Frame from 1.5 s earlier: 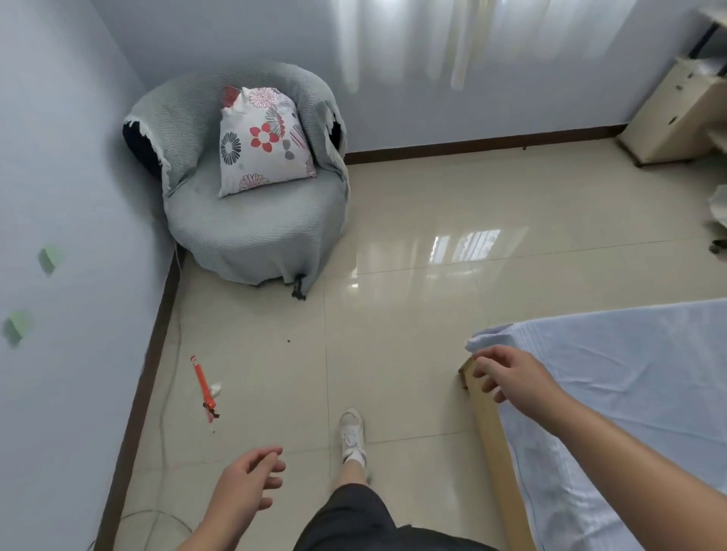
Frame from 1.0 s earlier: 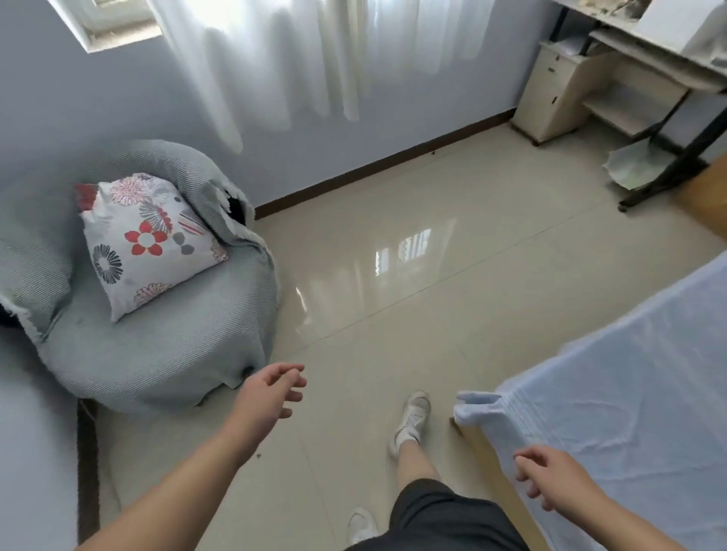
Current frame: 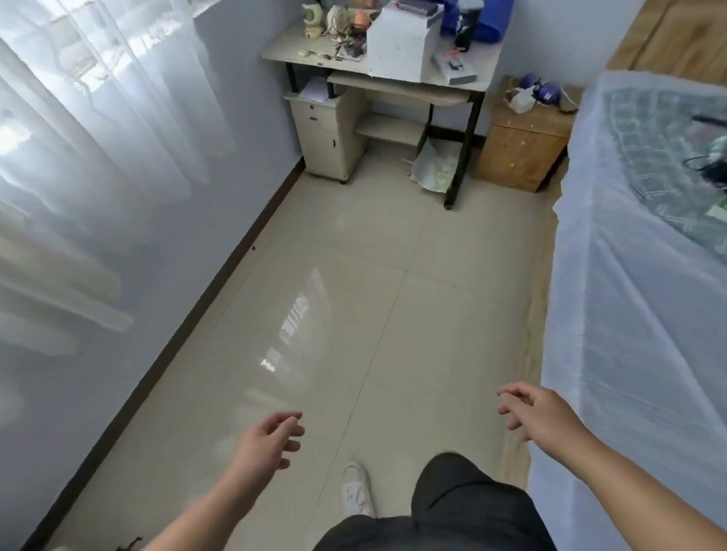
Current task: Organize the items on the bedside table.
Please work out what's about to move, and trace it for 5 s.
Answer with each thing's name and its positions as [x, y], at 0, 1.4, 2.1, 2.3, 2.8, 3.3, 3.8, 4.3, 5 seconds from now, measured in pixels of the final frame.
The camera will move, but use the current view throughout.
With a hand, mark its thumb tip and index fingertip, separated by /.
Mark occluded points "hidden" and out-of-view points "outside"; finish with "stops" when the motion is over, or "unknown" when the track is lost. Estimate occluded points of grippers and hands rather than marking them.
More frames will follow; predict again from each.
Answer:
blue water bottle: [541, 89] [541, 89] [541, 89] [541, 89] [541, 89] [541, 89] [538, 87] [528, 98] [535, 66]
white and brown tissue pack: [521, 101] [521, 101] [521, 101] [521, 101] [521, 101] [512, 96] [553, 106] [581, 73] [575, 85]
left hand: [291, 424]/[302, 421] [474, 81]/[477, 87] [530, 44]/[532, 47] [535, 38]/[537, 42] [533, 45]/[537, 48] [511, 80]/[513, 84] [549, 84]/[553, 81] [529, 91]/[532, 87] [552, 61]/[542, 62]
right hand: [504, 397]/[496, 394] [590, 157]/[586, 158] [630, 42]/[626, 43] [616, 37]/[612, 39] [585, 53]/[582, 55] [508, 97]/[519, 91] [555, 102]/[559, 99] [576, 70]/[594, 63] [567, 85]/[583, 76]

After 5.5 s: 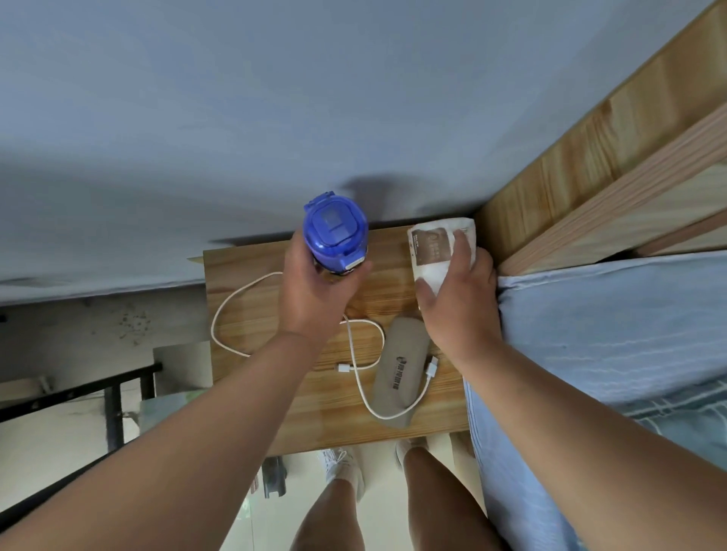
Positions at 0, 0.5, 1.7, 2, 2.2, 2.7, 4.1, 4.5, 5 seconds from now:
blue water bottle: [335, 236] [278, 256] hidden hidden [235, 268] hidden hidden hidden hidden
white and brown tissue pack: [442, 255] [437, 240] [453, 247] stops
gray-brown glasses case: [400, 371] [400, 371] [375, 255] [388, 264] [397, 281] stops
white USB cable: [350, 339] [350, 339] [350, 339] [350, 339] [350, 339] [330, 332] hidden hidden hidden
left hand: [372, 263]/[338, 224] [328, 280]/[296, 249] [353, 273]/[314, 229] [383, 272]/[343, 227] [390, 266]/[346, 225] [358, 383]/[360, 378] unknown
right hand: [421, 284]/[460, 234] [411, 267]/[455, 218] [379, 288]/[389, 228] [379, 275]/[401, 249] [409, 273]/[410, 257] [397, 370]/[408, 398] unknown

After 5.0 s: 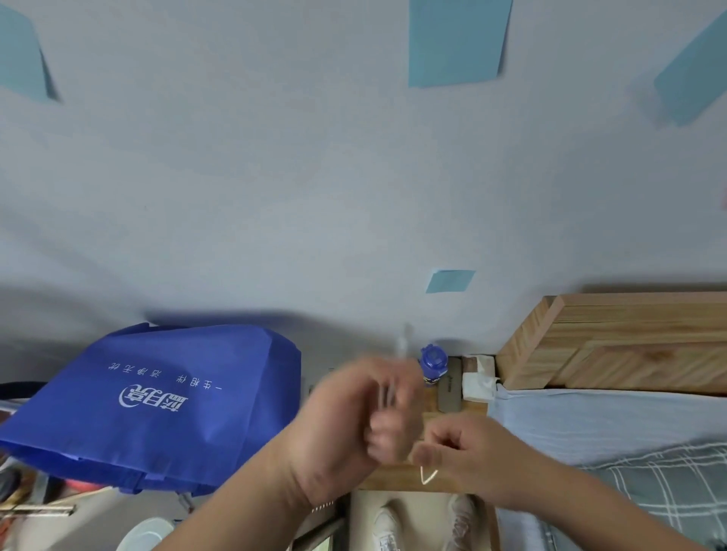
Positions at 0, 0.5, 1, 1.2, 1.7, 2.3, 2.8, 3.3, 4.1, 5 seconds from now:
white USB cable: [424, 468] [386, 423] [391, 445] [367, 416] [416, 476] [377, 377] [393, 457] [423, 425] stops
left hand: [413, 395]/[407, 413] [377, 352]/[389, 393] [430, 486]/[393, 497] [366, 350]/[384, 390] [481, 515]/[413, 526] [407, 364]/[386, 413] [440, 389]/[411, 445] [401, 350]/[388, 404] [406, 371]/[413, 393] [403, 395]/[423, 394]
right hand: [404, 448]/[441, 460] [403, 455]/[420, 474] [440, 425]/[475, 439] [420, 448]/[423, 477] [436, 427]/[476, 433] [409, 461]/[416, 459] [409, 486]/[414, 453] [422, 467]/[419, 442] [415, 452]/[392, 426] [435, 434]/[442, 389]

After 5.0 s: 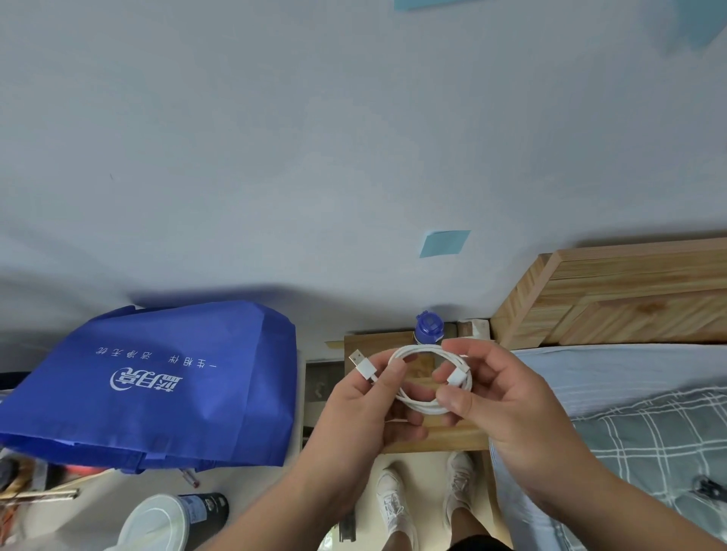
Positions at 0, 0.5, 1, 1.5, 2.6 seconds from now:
white USB cable: [428, 378] [425, 375] [438, 373] [437, 397] [425, 385]
left hand: [402, 357]/[422, 355] [409, 374]/[425, 359] [392, 359]/[420, 354] [423, 386]/[440, 381] [400, 371]/[412, 361]
right hand: [436, 393]/[442, 348] [453, 353]/[455, 340] [467, 359]/[451, 344] [452, 370]/[444, 362] [426, 406]/[423, 387]

